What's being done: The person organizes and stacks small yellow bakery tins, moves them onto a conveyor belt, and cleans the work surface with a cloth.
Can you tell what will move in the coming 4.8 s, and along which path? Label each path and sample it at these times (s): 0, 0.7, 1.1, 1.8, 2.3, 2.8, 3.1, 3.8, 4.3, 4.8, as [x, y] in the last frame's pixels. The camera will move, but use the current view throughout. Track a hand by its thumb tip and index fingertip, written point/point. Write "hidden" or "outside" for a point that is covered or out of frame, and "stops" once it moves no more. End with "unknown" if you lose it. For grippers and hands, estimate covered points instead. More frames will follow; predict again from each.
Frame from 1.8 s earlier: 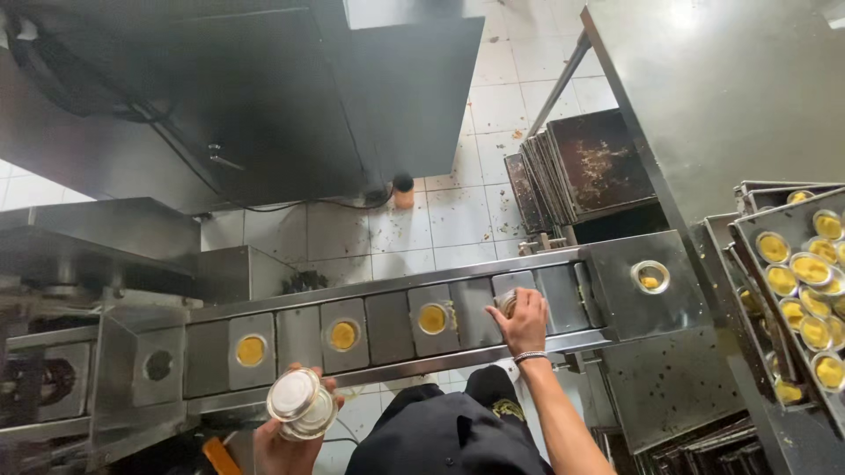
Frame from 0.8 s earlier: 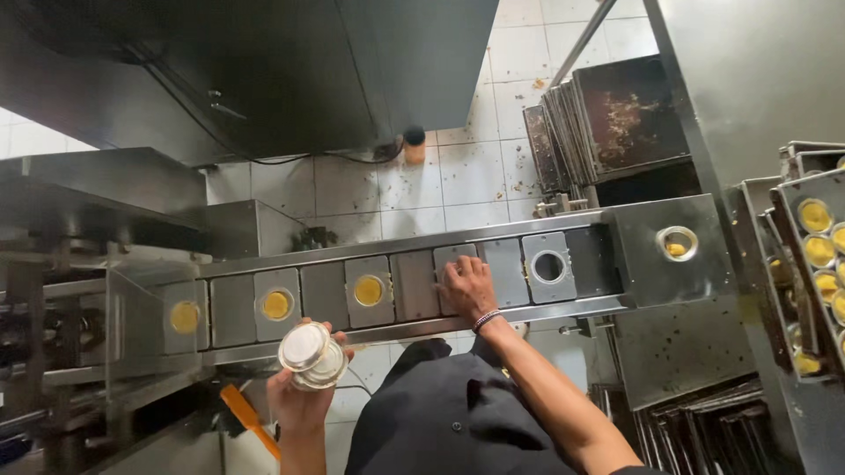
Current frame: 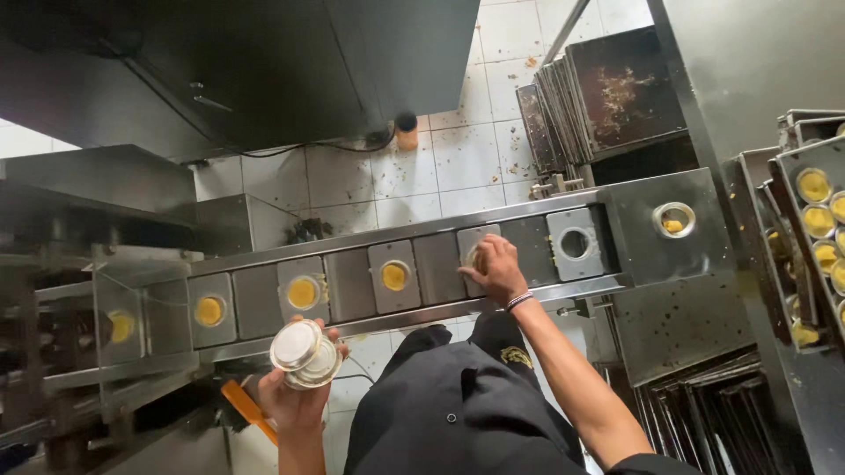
stack of small metal tins with yellow dough: [305, 354] [310, 346] [309, 344] [314, 342] [321, 333] [387, 325] [486, 287] [536, 242] [532, 250] [481, 257]
short stack of tins with yellow dough: [479, 257] [524, 247] [491, 256] [530, 246] hidden hidden hidden hidden hidden hidden
left hand: [280, 375]/[300, 328] [285, 358]/[305, 320] [282, 359]/[306, 319] [291, 356]/[311, 316] [296, 348]/[319, 308] [366, 342]/[386, 301] [486, 299]/[480, 267] [541, 259]/[551, 236] [534, 273]/[545, 252] [495, 281]/[488, 245]
right hand: [456, 277]/[475, 251] [494, 250]/[513, 243] [472, 270]/[488, 251] [505, 260]/[516, 235] [511, 276]/[531, 252] [533, 273]/[544, 240] [559, 285]/[565, 260] [680, 305]/[674, 293] [664, 298]/[655, 286] [589, 300]/[584, 288]

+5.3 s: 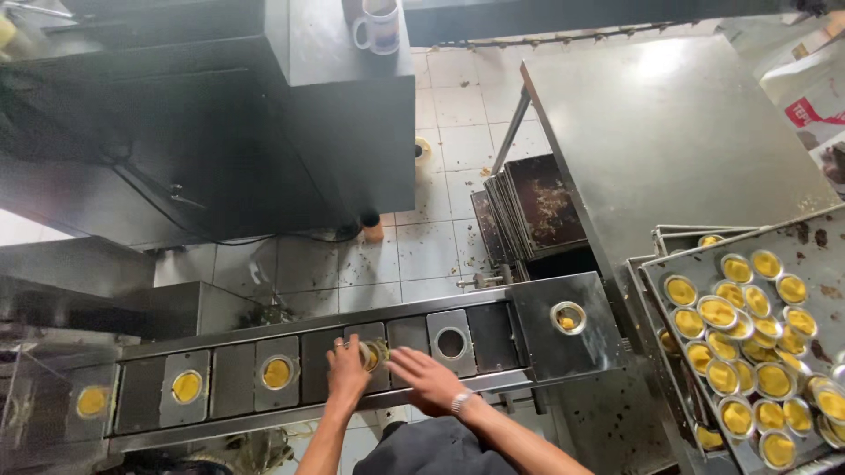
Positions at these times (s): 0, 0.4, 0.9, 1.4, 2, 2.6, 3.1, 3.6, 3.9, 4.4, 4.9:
stack of small metal tins with yellow dough: [359, 355] [300, 366] [372, 355] [341, 356] [308, 360] [254, 365] [317, 358] [276, 369] [253, 375] [281, 366] [230, 383]
left hand: [369, 374]/[356, 340] [324, 370]/[297, 359] [385, 373]/[378, 338] [354, 366]/[345, 337] [327, 367]/[299, 346] [273, 365]/[243, 364] [339, 371]/[318, 340] [298, 376]/[267, 358] [275, 374]/[243, 374] [310, 356]/[273, 344] [253, 376]/[213, 364]
right hand: [415, 384]/[381, 366] [346, 408]/[330, 374] [413, 368]/[411, 362] [461, 384]/[459, 381] [455, 380]/[454, 376] [454, 376]/[452, 371] [450, 380]/[447, 374] [450, 379]/[447, 373] [447, 380]/[445, 372] [444, 382]/[443, 377] [436, 384]/[436, 379]

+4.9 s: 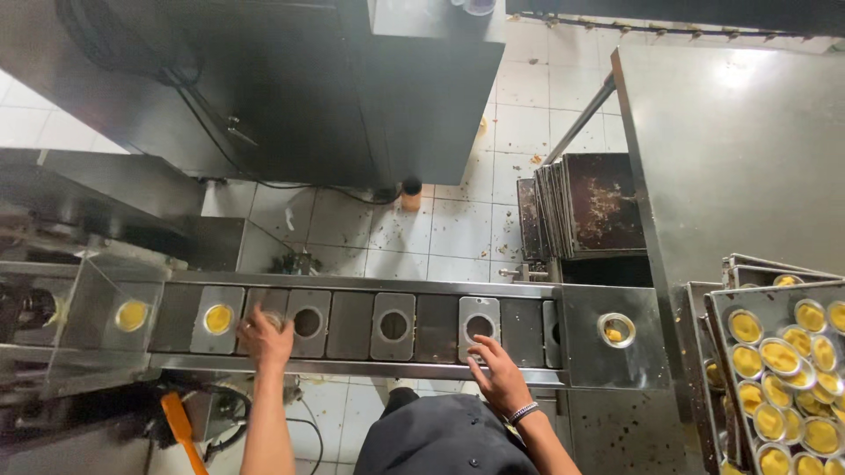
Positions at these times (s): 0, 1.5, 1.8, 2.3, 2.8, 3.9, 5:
stack of small metal tins with yellow dough: [269, 325] [238, 319] [261, 320] [294, 323] [267, 319] [333, 322] hidden
left hand: [291, 321]/[256, 303] [263, 334]/[241, 311] [276, 337]/[264, 310] [309, 342]/[293, 315] [281, 335]/[262, 310] [356, 342]/[342, 311] [395, 309]/[369, 294]
right hand: [470, 367]/[470, 361] [415, 368]/[414, 359] [415, 369]/[414, 361] [411, 368]/[410, 359] [414, 370]/[413, 361] [428, 383]/[427, 372] outside/[833, 471]

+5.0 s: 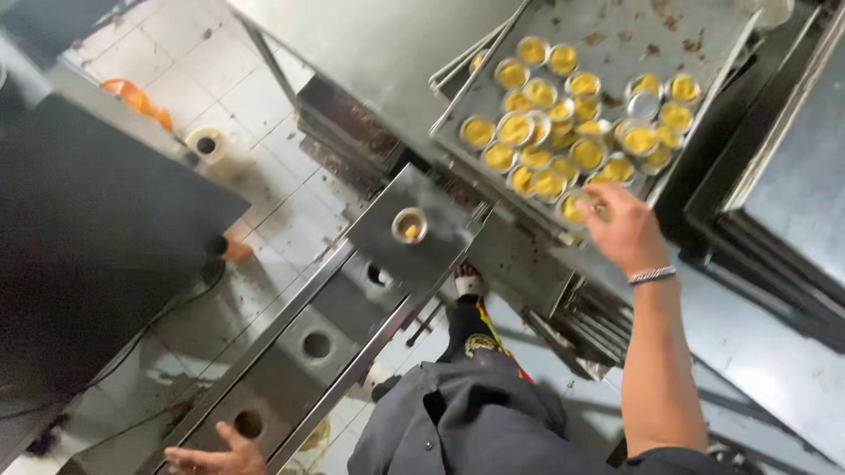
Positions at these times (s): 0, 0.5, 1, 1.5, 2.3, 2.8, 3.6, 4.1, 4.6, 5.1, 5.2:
tall nested stack of dough-filled tins: [581, 207] [588, 133] [584, 103] [564, 95] [537, 79] [565, 64] [577, 120] [575, 124] [581, 122] [596, 134] [586, 146]
nested stack of dough-filled tins: [477, 132] [477, 132] [474, 138] [490, 104] [556, 108] [557, 119] [515, 82] [506, 80] [498, 86] [554, 93] [554, 91]
left hand: [227, 415]/[176, 444] [474, 182]/[468, 157] [495, 159]/[478, 127] [517, 126]/[495, 97] [567, 133]/[570, 90] [569, 138]/[573, 109] [526, 104]/[538, 79] [514, 109]/[524, 73] [507, 103]/[515, 84] [565, 115]/[571, 89] [561, 120]/[575, 97]
right hand: [576, 213]/[579, 197] [579, 151]/[583, 136] [581, 128]/[580, 93] [562, 119]/[558, 90] [544, 108]/[521, 73] [568, 89]/[558, 59] [578, 144]/[569, 111] [571, 148]/[565, 110] [577, 148]/[577, 114] [596, 162]/[583, 125] [589, 173]/[577, 134]

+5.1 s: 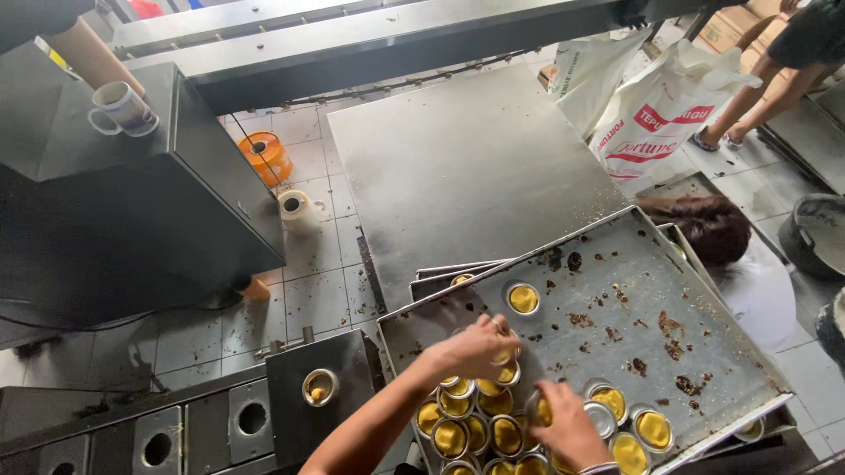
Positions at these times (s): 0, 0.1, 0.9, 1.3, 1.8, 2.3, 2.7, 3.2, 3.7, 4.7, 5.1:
tall nested stack of dough-filled tins: [543, 409] [531, 413] [518, 433] [536, 404] [526, 402] [525, 399] [536, 404] [568, 398] [543, 393] [528, 414] [523, 418]
nested stack of dough-filled tins: [499, 350] [502, 347] [500, 387] [491, 349] [488, 350] [486, 350] [485, 354] [486, 324] [481, 310] [453, 314] [452, 346]
left hand: [496, 378]/[517, 356] [492, 380]/[521, 364] [505, 409]/[527, 398] [496, 364]/[512, 349] [492, 374]/[503, 366] [485, 365]/[510, 359] [486, 387]/[508, 359] [491, 351]/[508, 326] [492, 332]/[506, 303] [454, 328]/[466, 315] [458, 377]/[472, 344]
right hand: [526, 439]/[536, 391] [517, 445]/[530, 394] [507, 459]/[511, 411] [526, 427]/[541, 383] [518, 424]/[521, 381] [528, 421]/[522, 384] [547, 432]/[533, 385] [546, 424]/[576, 383] [540, 423]/[545, 372] [525, 442]/[533, 393] [525, 446]/[522, 394]

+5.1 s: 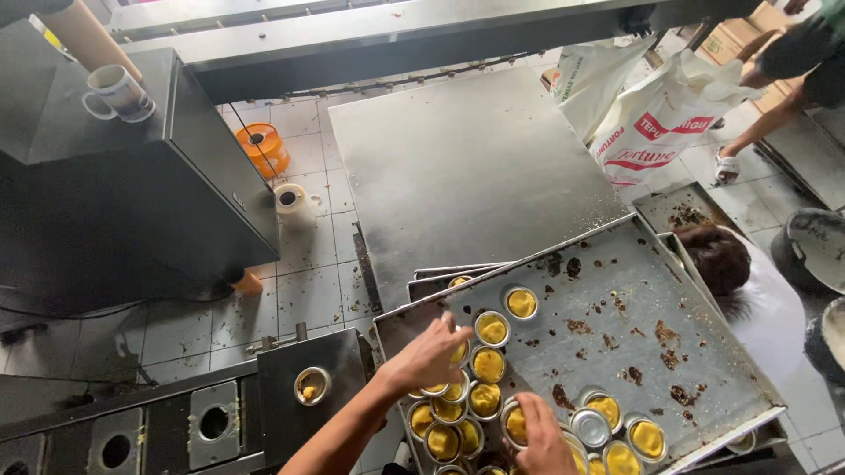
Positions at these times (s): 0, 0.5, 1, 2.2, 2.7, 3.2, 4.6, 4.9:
tall nested stack of dough-filled tins: [519, 422] [522, 404] [482, 341] [493, 307] [525, 303] [534, 315] [505, 328] [536, 338]
nested stack of dough-filled tins: [450, 348] [448, 388] [441, 383] [438, 351] [443, 348] [435, 342] [441, 365] [288, 416]
left hand: [456, 380]/[471, 347] [454, 415]/[473, 393] [446, 416]/[461, 385] [439, 386]/[454, 352] [452, 376]/[467, 349] [439, 386]/[451, 344] [443, 404]/[465, 361] [261, 418]/[314, 388]
right hand: [519, 450]/[518, 398] [507, 428]/[528, 379] [475, 367]/[478, 320] [480, 327]/[499, 289] [505, 323]/[535, 288] [508, 336]/[546, 302] [490, 348]/[520, 312] [506, 343]/[551, 330]

